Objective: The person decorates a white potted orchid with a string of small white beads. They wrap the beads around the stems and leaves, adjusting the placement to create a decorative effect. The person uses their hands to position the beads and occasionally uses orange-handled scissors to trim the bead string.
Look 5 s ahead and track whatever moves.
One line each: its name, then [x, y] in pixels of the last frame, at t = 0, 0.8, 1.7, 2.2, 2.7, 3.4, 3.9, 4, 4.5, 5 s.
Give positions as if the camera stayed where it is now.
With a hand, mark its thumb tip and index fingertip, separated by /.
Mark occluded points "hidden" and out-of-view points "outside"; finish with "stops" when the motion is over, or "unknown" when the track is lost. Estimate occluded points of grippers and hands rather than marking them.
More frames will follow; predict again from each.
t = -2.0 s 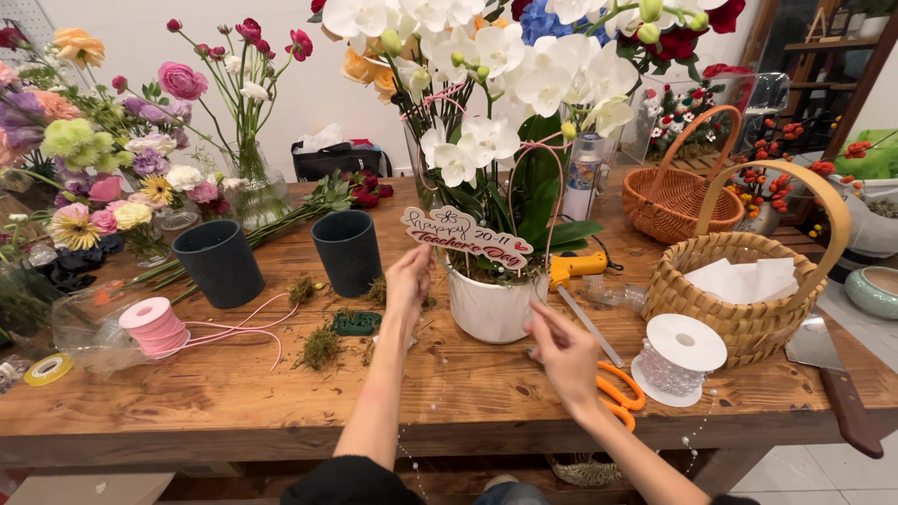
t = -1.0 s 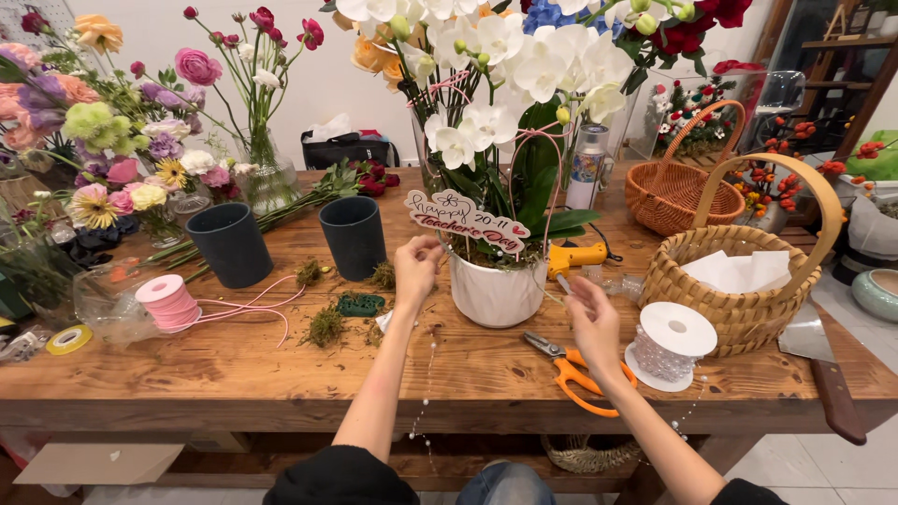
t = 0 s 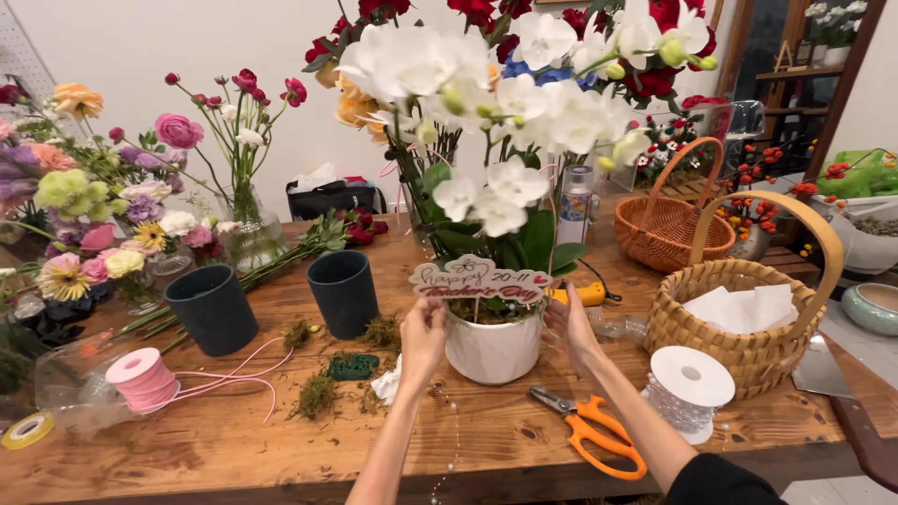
white bead string: [453, 407] [391, 327] [405, 269] [405, 281] [405, 315] [402, 324] [416, 298] [415, 299] [412, 303] [419, 303]
left hand: [447, 311]/[452, 307] [400, 316]/[402, 315] [429, 239]/[433, 242] [429, 251]/[434, 254] [403, 312]/[419, 307] [417, 273]/[428, 264] [429, 253]/[435, 240] [424, 255]/[436, 242] [425, 259]/[431, 242] [429, 257]/[442, 246]
right hand: [568, 275]/[543, 297] [600, 256]/[568, 266] [468, 234]/[467, 235] [468, 235]/[473, 233] [469, 237]/[470, 234] [547, 261]/[544, 268] [624, 219]/[596, 232] [614, 231]/[588, 243] [608, 250]/[586, 261] [586, 272]/[566, 282]

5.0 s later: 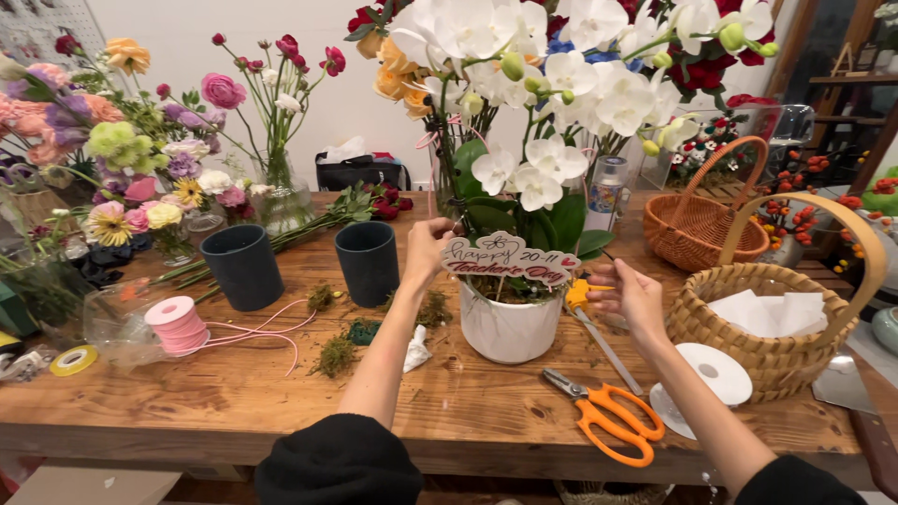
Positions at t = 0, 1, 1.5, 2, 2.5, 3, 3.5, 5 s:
white bead string: [449, 274] [540, 379] [541, 432] [521, 436] outside [569, 497] stops
Happy Teacher's Day sign on a stick: [508, 260] [508, 260] [508, 260] [508, 260] [508, 260] [505, 254] [502, 253] [492, 232]
left hand: [461, 230]/[474, 221] [443, 214]/[447, 217] [459, 249]/[462, 233] [460, 250]/[466, 237] [457, 274]/[457, 274] [516, 282]/[515, 280] [516, 274]/[518, 272] [510, 262]/[511, 260]
right hand: [618, 259]/[596, 268] [570, 391]/[571, 374] [570, 414]/[574, 386] [569, 415]/[574, 385] [568, 415]/[572, 385] [569, 414]/[573, 385] [567, 409]/[573, 381] [495, 338]/[499, 310]

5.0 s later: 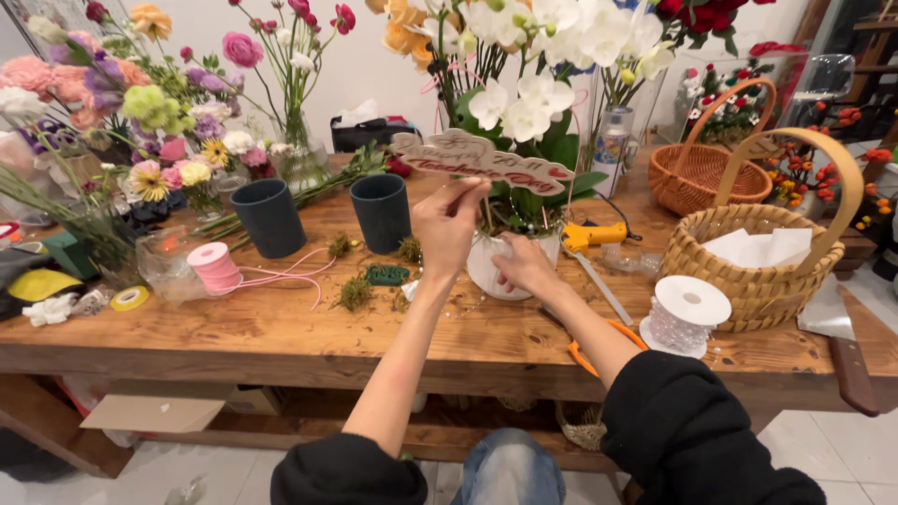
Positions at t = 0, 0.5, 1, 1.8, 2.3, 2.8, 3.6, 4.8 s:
Happy Teacher's Day sign on a stick: [480, 161] [432, 196] [486, 193] [483, 183] [492, 188] [493, 188] [494, 187] [501, 185]
left hand: [492, 181]/[492, 178] [450, 231]/[451, 228] [497, 226]/[497, 227] [492, 222]/[497, 223] [500, 223]/[503, 223] [501, 224]/[504, 226] [503, 221]/[505, 223] [507, 215]/[505, 216]
right hand: [487, 263]/[493, 242] [549, 304]/[546, 294] [587, 352]/[593, 327] [588, 353]/[592, 323] stops

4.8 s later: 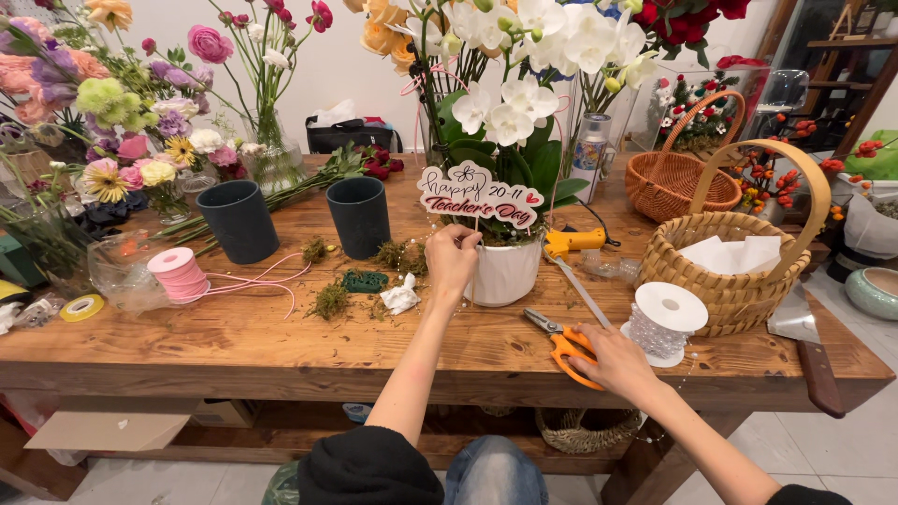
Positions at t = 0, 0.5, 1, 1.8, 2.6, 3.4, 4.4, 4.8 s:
Happy Teacher's Day sign on a stick: [480, 196] [479, 197] [464, 200] [465, 200] [448, 201] [454, 200] [409, 179] [273, 134]
left hand: [487, 228]/[485, 229] [484, 229]/[484, 231] [478, 239]/[482, 241] [490, 236]/[495, 241] [466, 236]/[472, 241] [472, 233]/[478, 248] [445, 212]/[454, 218] [335, 147]/[342, 150]

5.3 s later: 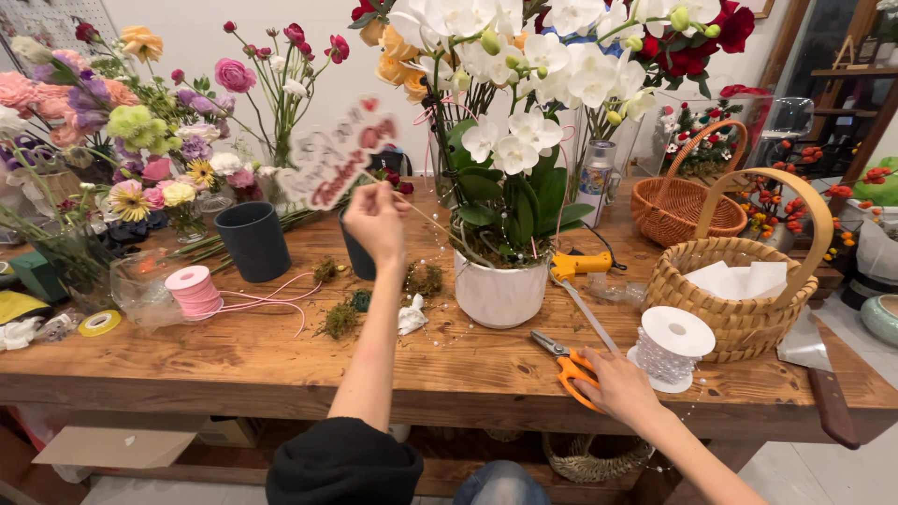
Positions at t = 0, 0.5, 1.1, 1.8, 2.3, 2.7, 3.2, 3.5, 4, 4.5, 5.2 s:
Happy Teacher's Day sign on a stick: [338, 157] [379, 150] [416, 164] [423, 184] [418, 164] [432, 175] [448, 196] [452, 197] [459, 200] [460, 206] [458, 212]
left hand: [386, 175]/[393, 180] [416, 180]/[424, 189] [445, 193]/[450, 204] [448, 209]/[455, 215] [445, 197]/[453, 202] [455, 208]/[459, 213] [463, 228]/[469, 231] [466, 229]/[475, 230] [469, 230]/[481, 232] [473, 233]/[484, 237] [469, 238]/[478, 231]
right hand: [573, 381]/[579, 356] [573, 383]/[579, 359] [569, 380]/[580, 353] [494, 210]/[487, 173] [489, 139]/[488, 168] [500, 160]/[497, 160] [485, 133]/[499, 157] [489, 133]/[501, 158] [486, 143]/[500, 163] [487, 140]/[499, 166] [494, 215]/[484, 185]

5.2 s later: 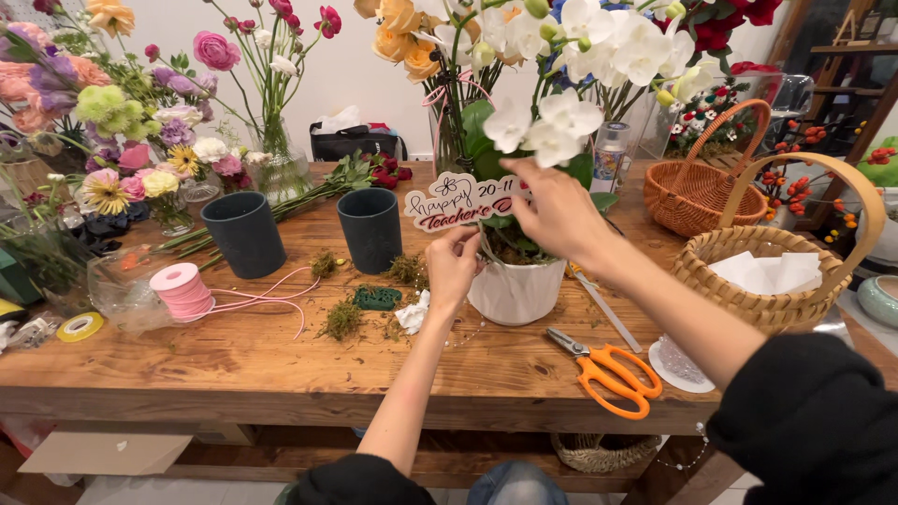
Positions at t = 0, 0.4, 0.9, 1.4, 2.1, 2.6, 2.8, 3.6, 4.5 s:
left hand: [483, 231]/[492, 223] [440, 182]/[439, 171] [501, 201]/[500, 189] [506, 197]/[503, 185] [475, 257]/[477, 245] [493, 235]/[499, 241] [491, 236]/[498, 242] [498, 237]/[499, 244] [489, 233]/[488, 233]
right hand: [514, 207]/[501, 172] [513, 242]/[507, 233] [501, 224]/[498, 218] [499, 225]/[503, 207] [512, 235]/[521, 216] [518, 201]/[515, 202] [520, 199]/[516, 205] [522, 200]/[522, 207] [519, 207]/[520, 212]

